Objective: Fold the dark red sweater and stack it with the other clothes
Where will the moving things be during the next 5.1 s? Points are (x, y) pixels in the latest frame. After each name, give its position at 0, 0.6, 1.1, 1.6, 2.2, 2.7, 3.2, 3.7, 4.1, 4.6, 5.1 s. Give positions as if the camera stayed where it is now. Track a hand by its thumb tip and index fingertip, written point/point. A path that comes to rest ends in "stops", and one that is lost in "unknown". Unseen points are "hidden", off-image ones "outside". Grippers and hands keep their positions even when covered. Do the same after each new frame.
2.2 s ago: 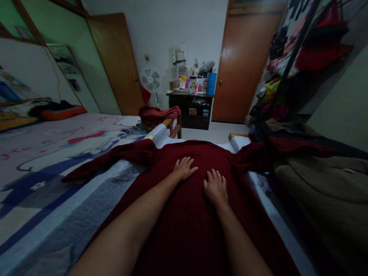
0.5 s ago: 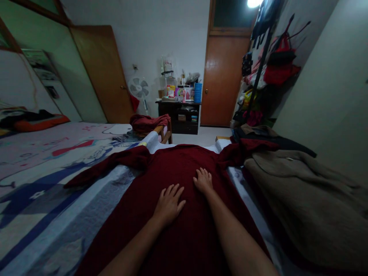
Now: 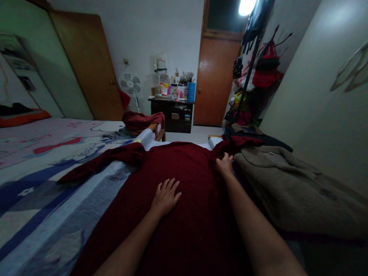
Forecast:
dark red sweater: (178, 193) (177, 194) (176, 193) (175, 194) (175, 197) (175, 198) (173, 202) (169, 199) (167, 199) (165, 199) (161, 195)
left hand: (180, 193)/(179, 182) (180, 194)/(179, 182) (180, 194)/(179, 182) (184, 185)/(170, 167) (168, 174)/(168, 167) (172, 183)/(157, 174) (173, 160)/(168, 148) (147, 158)/(144, 151) (145, 152)/(148, 146) (145, 169)/(137, 160) (193, 198)/(192, 183)
right hand: (219, 160)/(225, 153) (222, 157)/(226, 152) (209, 162)/(210, 158) (214, 181)/(211, 175) (226, 203)/(225, 195) (233, 232)/(224, 212) (222, 232)/(215, 207) (208, 239)/(199, 214) (205, 236)/(195, 211) (195, 233)/(190, 222) (202, 213)/(202, 197)

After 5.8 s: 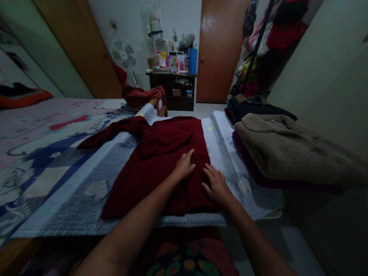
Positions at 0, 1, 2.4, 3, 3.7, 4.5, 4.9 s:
dark red sweater: (167, 159) (165, 161) (168, 160) (172, 157) (172, 154) (171, 159) (171, 159)
left hand: (194, 165)/(193, 150) (194, 187)/(197, 187) (191, 155)/(195, 149) (194, 142)/(194, 138) stops
right hand: (204, 184)/(202, 170) (203, 184)/(200, 176) (196, 152)/(195, 146) (201, 138)/(198, 137) (195, 126)/(197, 122) (199, 121)/(201, 122) (199, 122)/(200, 122)

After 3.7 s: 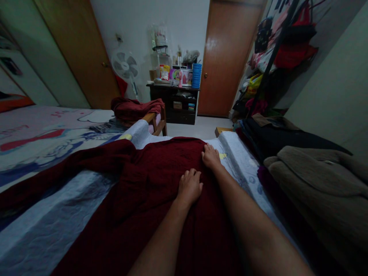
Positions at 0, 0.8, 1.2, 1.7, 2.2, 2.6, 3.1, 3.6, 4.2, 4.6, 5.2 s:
dark red sweater: (168, 199) (166, 199) (166, 199) (165, 199) (165, 200) (164, 205) (165, 205) (165, 206) (166, 205) (168, 202) (168, 202)
left hand: (201, 184)/(201, 175) (201, 183)/(199, 171) (202, 183)/(199, 171) (202, 183)/(199, 171) (191, 184)/(196, 175) (188, 181)/(193, 175) (186, 172)/(189, 170) (180, 180)/(184, 174) (185, 170)/(189, 166) (191, 179)/(197, 176) (196, 181)/(195, 177)
right hand: (202, 153)/(204, 146) (206, 145)/(208, 145) (206, 145)/(207, 145) (200, 147)/(200, 147) (198, 152)/(200, 145) (202, 175)/(200, 173) (200, 182)/(198, 176) (200, 182)/(194, 177) (200, 180)/(193, 175) (202, 177)/(196, 177) (202, 178)/(196, 167)

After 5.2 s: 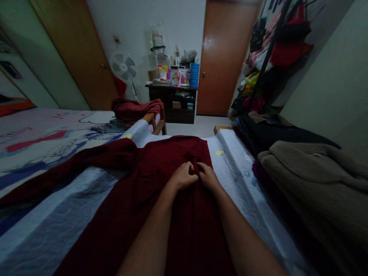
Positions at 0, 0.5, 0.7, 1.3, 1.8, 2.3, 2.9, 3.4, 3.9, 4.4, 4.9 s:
dark red sweater: (168, 196) (168, 196) (167, 195) (167, 193) (167, 193) (167, 193) (166, 201) (163, 207) (160, 213) (155, 227) (155, 236)
left hand: (194, 176)/(193, 172) (194, 174)/(195, 173) (196, 178)/(198, 176) (197, 180)/(203, 170) (202, 175)/(203, 176) (195, 174)/(202, 173) (178, 172)/(175, 169) (176, 177)/(176, 170) (145, 190)/(148, 176) (175, 245)/(187, 227) outside
right hand: (200, 173)/(194, 164) (199, 155)/(196, 149) (197, 153)/(195, 149) (200, 140)/(199, 145) (200, 149)/(199, 147) (200, 148)/(200, 146) (206, 177)/(202, 173) (200, 207)/(199, 193) (200, 206)/(200, 194) (208, 202)/(205, 192) unknown

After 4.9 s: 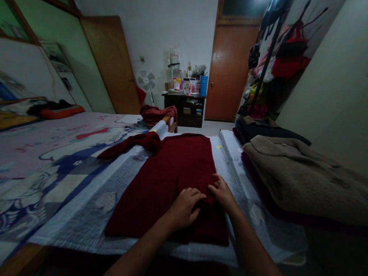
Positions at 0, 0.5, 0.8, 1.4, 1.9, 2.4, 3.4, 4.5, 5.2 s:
dark red sweater: (175, 175) (175, 174) (174, 175) (175, 177) (175, 176) (176, 177) (178, 178) (177, 171) (178, 167)
left hand: (199, 211)/(208, 199) (186, 177)/(184, 168) (187, 170)/(188, 166) (188, 167)/(190, 163) (189, 166)/(190, 158) (191, 159)/(192, 156) (193, 158)/(193, 155) (191, 160)/(190, 158) (189, 160)/(191, 157)

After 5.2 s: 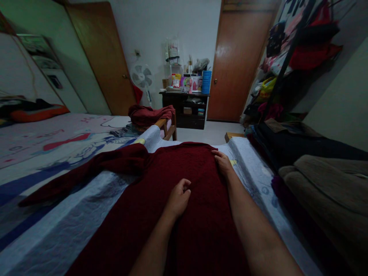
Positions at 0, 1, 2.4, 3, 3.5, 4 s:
dark red sweater: (174, 201) (175, 201) (173, 204) (173, 203) (174, 204) (172, 226)
left hand: (190, 190)/(193, 185) (195, 193)/(198, 180) (196, 190)/(201, 183) (202, 193)/(208, 184) (213, 207)/(211, 187) (213, 205)/(211, 186)
right hand: (214, 157)/(211, 152) (211, 159)/(208, 157) (201, 166)/(202, 158) (208, 158)/(206, 153) (213, 159)/(211, 153) (231, 229)/(224, 215)

